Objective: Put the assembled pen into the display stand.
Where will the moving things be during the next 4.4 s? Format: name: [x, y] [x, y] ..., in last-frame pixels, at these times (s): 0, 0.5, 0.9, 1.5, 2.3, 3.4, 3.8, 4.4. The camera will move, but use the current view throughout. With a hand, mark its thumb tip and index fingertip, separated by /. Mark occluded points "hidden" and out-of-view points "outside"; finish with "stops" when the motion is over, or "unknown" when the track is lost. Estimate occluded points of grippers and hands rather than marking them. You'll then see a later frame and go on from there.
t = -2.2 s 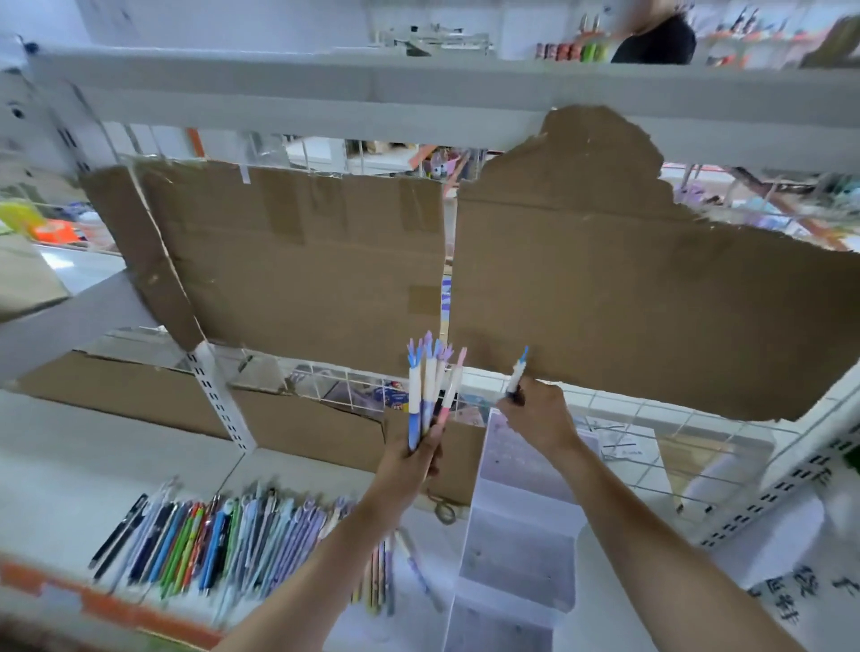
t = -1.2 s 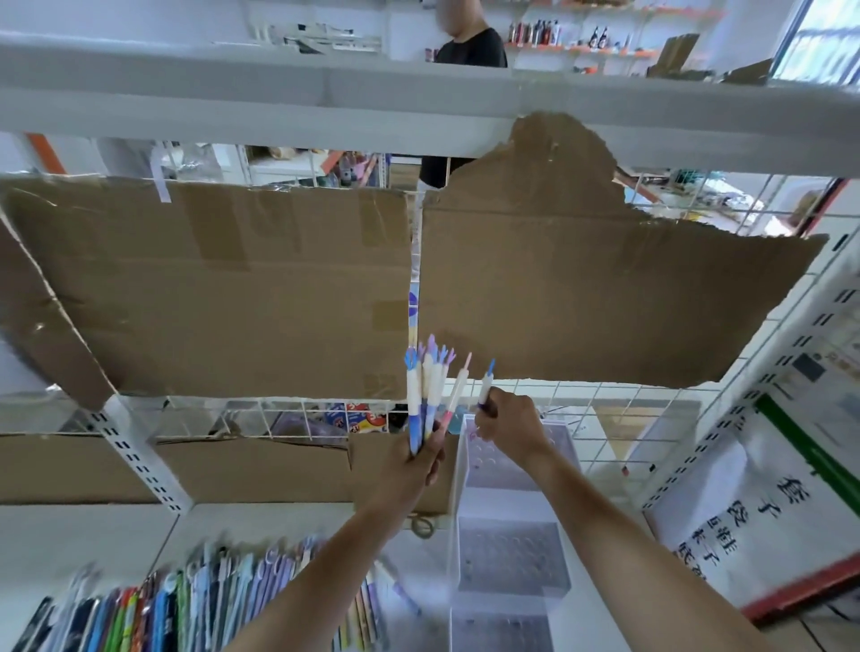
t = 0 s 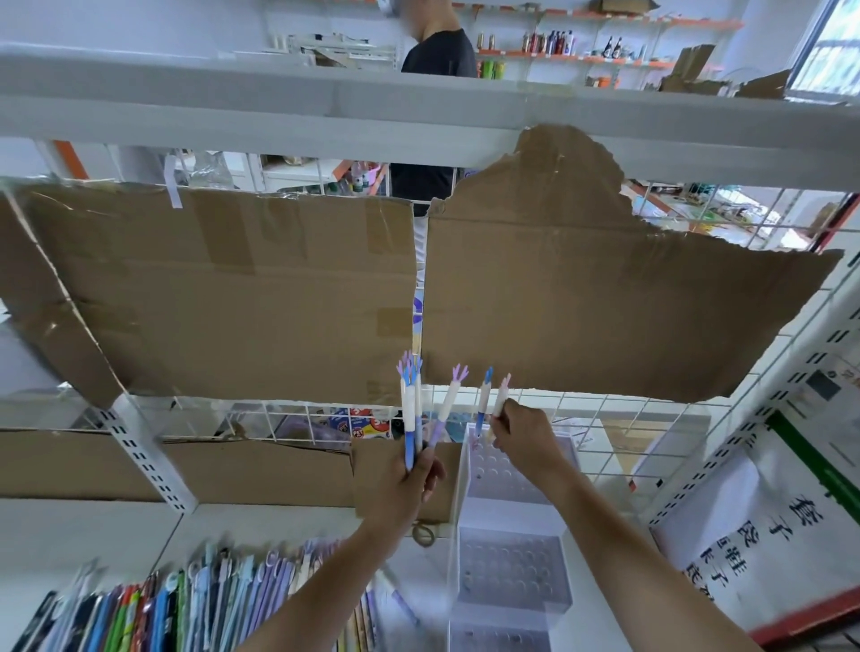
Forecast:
bunch of white pastel pens: [411, 406] [420, 411] [436, 415] [421, 418] [443, 418] [483, 435] [436, 415] [436, 423]
white pen with purple ends: [447, 403] [461, 409] [539, 391] [510, 402] stops
white pen with light blue ends: hidden hidden hidden [449, 408] [554, 390] [528, 404] stops
white pen with purple ends: hidden hidden hidden hidden hidden [517, 427] [561, 390] [543, 405]
left hand: [432, 447]/[445, 460] [437, 454]/[448, 461] [441, 449]/[453, 464] [429, 451]/[442, 466] [443, 450]/[450, 463] [481, 461]/[490, 483] [442, 441]/[452, 457] [445, 445]/[459, 457]
right hand: [492, 413]/[495, 423] [507, 435]/[500, 433] [529, 401]/[528, 411] [507, 413]/[508, 420] [543, 396]/[544, 410] [500, 440]/[505, 457] [551, 396]/[559, 408] [534, 420]/[536, 427]

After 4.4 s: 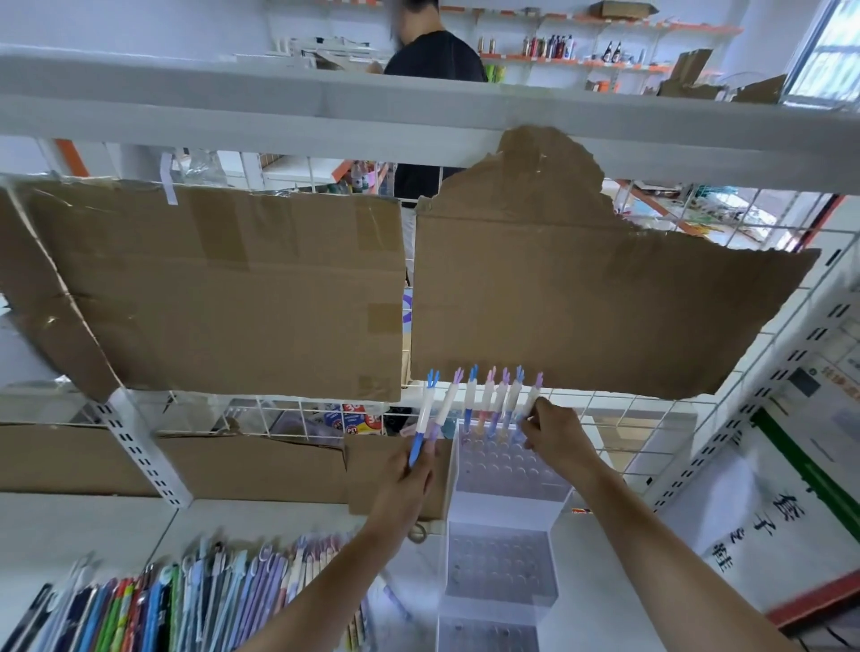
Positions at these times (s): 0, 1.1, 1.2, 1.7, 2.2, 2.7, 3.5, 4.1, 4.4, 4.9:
white pen with mauve ends: [446, 405] [543, 402] stops
white pen with blue ends: hidden [438, 424] [436, 425] [510, 436] [579, 394] [560, 406] [554, 405] stops
left hand: [433, 438]/[447, 450] [438, 445]/[437, 476] [436, 444]/[438, 474] [497, 456]/[498, 475] [483, 485]/[478, 470] [482, 475]/[478, 467] [477, 462]/[480, 446] [360, 581]/[355, 568] [356, 594]/[332, 585] [384, 581]/[344, 567]
right hand: [522, 415]/[524, 422] [539, 414]/[538, 423] [538, 414]/[538, 421] [490, 445]/[497, 460] [569, 400]/[570, 413] [549, 420]/[549, 429] [547, 430]/[552, 437] [437, 553]/[432, 548] [445, 566]/[446, 566] [446, 544]/[446, 558]

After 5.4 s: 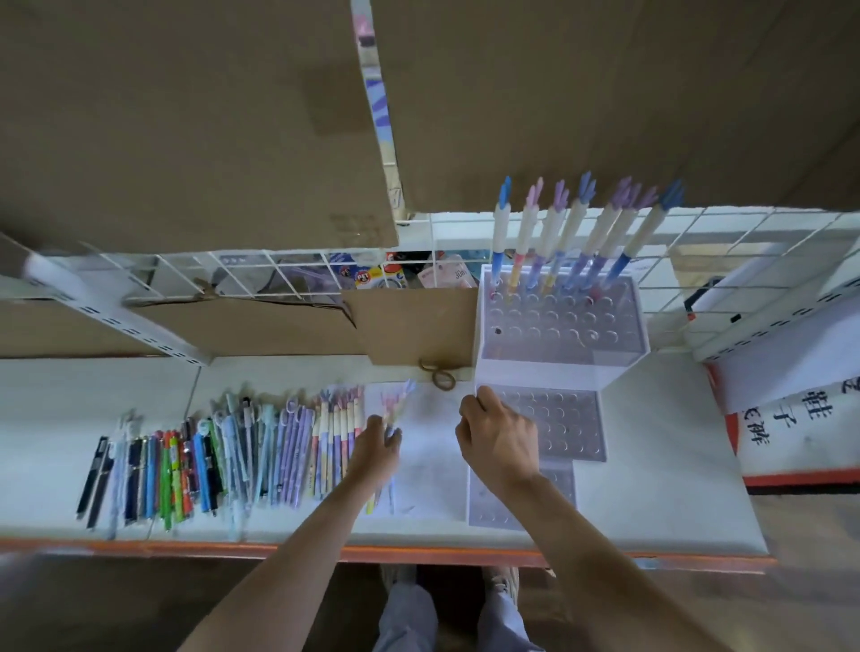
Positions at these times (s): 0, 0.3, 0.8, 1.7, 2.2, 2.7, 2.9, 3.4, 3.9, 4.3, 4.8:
bunch of white pastel pens: [386, 433] [387, 400] [446, 343] [466, 343] [448, 334] [397, 329] [408, 329] [453, 354] [410, 325] [449, 264] [474, 259]
white pen with purple ends: hidden [419, 389] [580, 349] [664, 236] [675, 236] stops
white pen with pink ends: hidden hidden hidden hidden [544, 298] [517, 241] [520, 240] [511, 256] stops
white pen with purple ends: hidden hidden hidden hidden hidden hidden hidden [480, 324] [561, 229] [534, 248] [535, 250]
left hand: [397, 429]/[390, 434] [414, 395]/[419, 410] [476, 322]/[489, 346] [492, 332]/[499, 338] [479, 318]/[488, 351] [425, 326]/[423, 342] [432, 327]/[447, 336] [481, 349]/[494, 379] [437, 322]/[440, 348] [497, 271]/[488, 281] [511, 272]/[497, 272]
right hand: [475, 419]/[474, 431] [459, 395]/[462, 415] [593, 283]/[582, 322] [643, 264]/[646, 267] [533, 278]/[539, 300] [521, 216]/[533, 192] [516, 246]/[520, 247] [477, 332]/[483, 350] [561, 226]/[563, 230] [528, 260]/[534, 263] [520, 278]/[523, 281]

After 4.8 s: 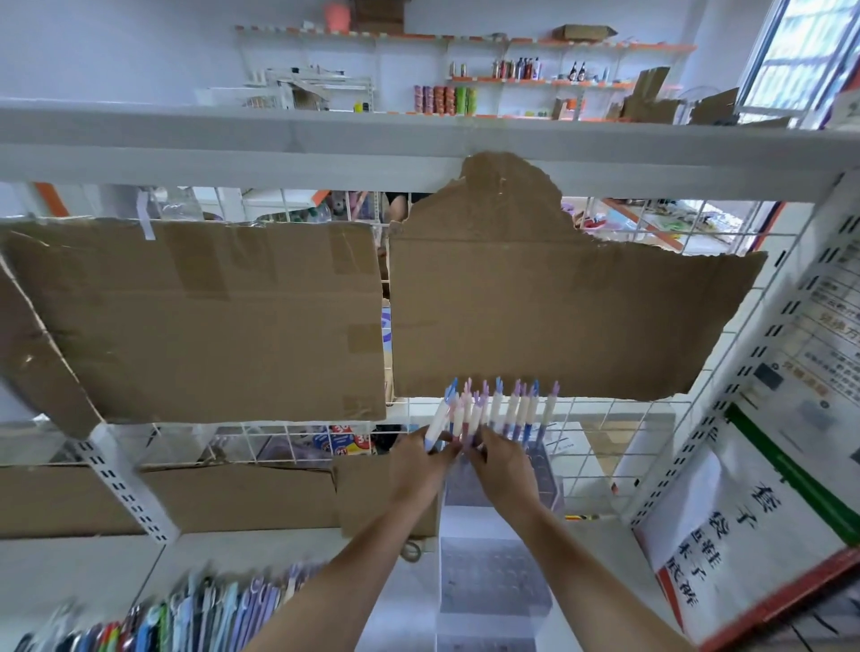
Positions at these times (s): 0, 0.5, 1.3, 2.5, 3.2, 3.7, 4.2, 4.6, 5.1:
white pen with pink and yellow ends: hidden hidden [511, 405] [485, 422] [485, 422] hidden hidden hidden hidden
white pen with light blue ends: hidden hidden [424, 460] [469, 467] [500, 414] [496, 420] hidden hidden hidden
bunch of white pastel pens: hidden hidden hidden hidden hidden hidden [308, 585] [306, 593] [328, 611]
left hand: [461, 435]/[452, 436] [440, 451]/[428, 456] [427, 467]/[424, 482] [456, 481]/[455, 502] [455, 480]/[448, 455] [428, 504]/[422, 497] [337, 610]/[328, 603] [328, 624]/[293, 604] [328, 634]/[308, 632]
right hand: [468, 440]/[470, 443] [478, 455]/[471, 456] [508, 413]/[508, 401] [465, 467]/[471, 485] [496, 416]/[501, 421] [471, 469]/[473, 479] [438, 555]/[440, 552] [439, 557]/[440, 562] [441, 556]/[441, 566]

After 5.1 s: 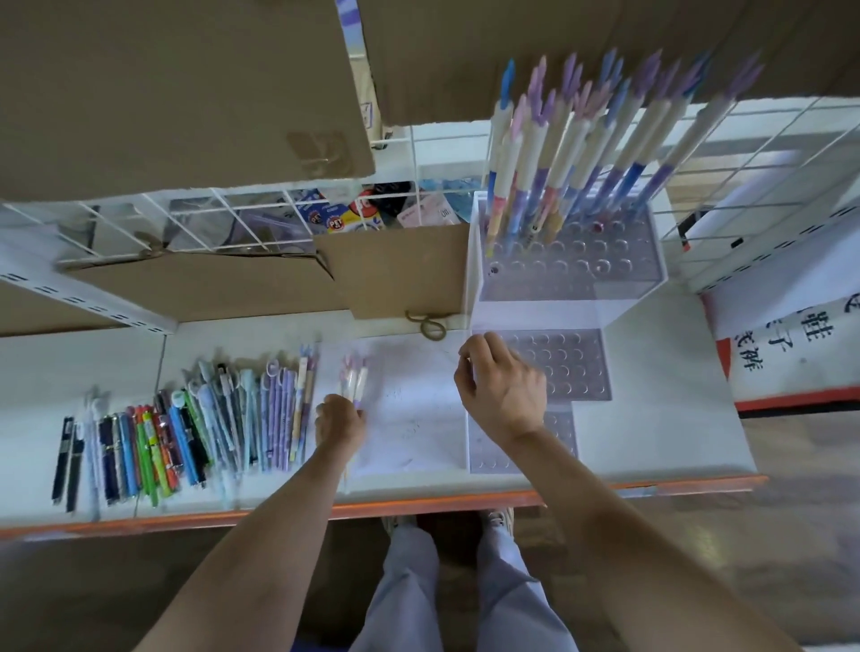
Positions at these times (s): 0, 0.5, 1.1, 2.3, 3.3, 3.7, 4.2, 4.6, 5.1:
bunch of white pastel pens: [352, 390] [405, 349] [416, 309] [472, 251] [446, 226] [469, 151] [464, 120] [466, 120] [382, 187]
white pen with light blue ends: hidden hidden hidden hidden [664, 142] [642, 156] [640, 155] [632, 164] [640, 164]
left hand: [356, 409]/[336, 407] [423, 362]/[420, 370] [446, 313]/[449, 349] [495, 262]/[510, 296] [461, 243]/[474, 241] [516, 161]/[510, 204] [514, 132]/[500, 128] [524, 135]/[509, 156] [419, 201]/[401, 233]
right hand: [474, 355]/[473, 362] [444, 349]/[445, 367] [439, 317]/[452, 323] [542, 256]/[535, 276] [682, 86]/[701, 82] [617, 181]/[625, 191] [620, 186]/[612, 204] [617, 204]/[605, 219] [614, 222]/[601, 219]

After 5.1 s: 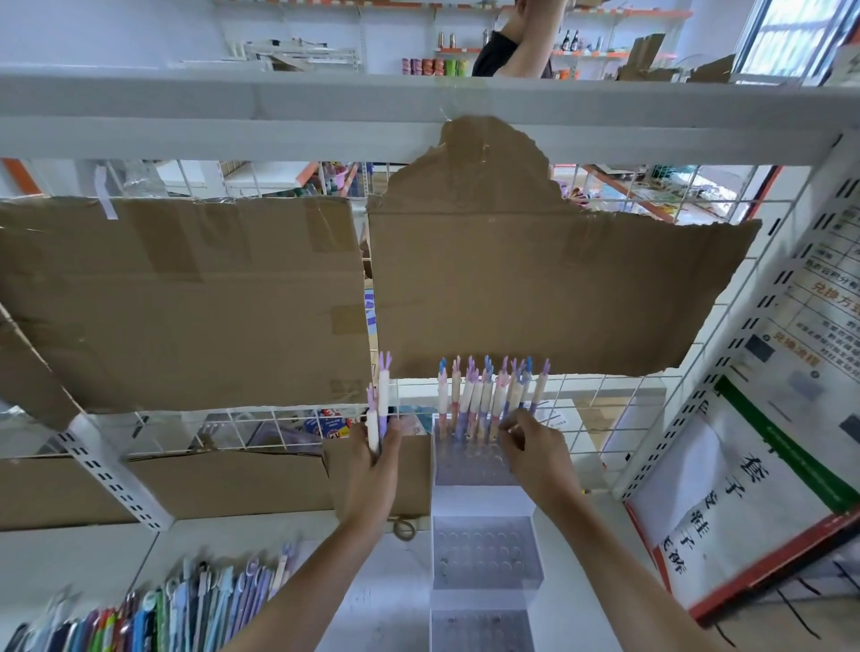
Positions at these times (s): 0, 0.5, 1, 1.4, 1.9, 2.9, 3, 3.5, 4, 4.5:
bunch of white pastel pens: [379, 407] [381, 408] [422, 438] [446, 463] [423, 444] [470, 466] hidden hidden hidden hidden
white pen with purple ends: hidden hidden hidden [467, 438] [554, 377] [526, 399] [526, 399] hidden hidden hidden
white pen with pink ends: hidden hidden hidden hidden hidden [494, 449] [516, 430] [552, 381] [542, 399] [542, 398]
white pen with mauve ends: hidden hidden hidden hidden hidden hidden [467, 463] [444, 468] stops
left hand: [397, 415]/[386, 432] [397, 419]/[395, 442] [429, 458]/[440, 464] [458, 475]/[456, 509] [428, 451]/[432, 467] [482, 472]/[486, 488] [472, 468]/[479, 480] [449, 462]/[448, 471] [453, 464]/[459, 462] [449, 463]/[450, 471]
right hand: [506, 430]/[500, 429] [480, 393]/[457, 355] [457, 437]/[441, 435] [457, 470]/[457, 481] [545, 384]/[546, 392] [480, 471]/[482, 482] [504, 442]/[503, 456] [549, 381]/[551, 393] [541, 410]/[542, 418] [548, 413]/[550, 400]

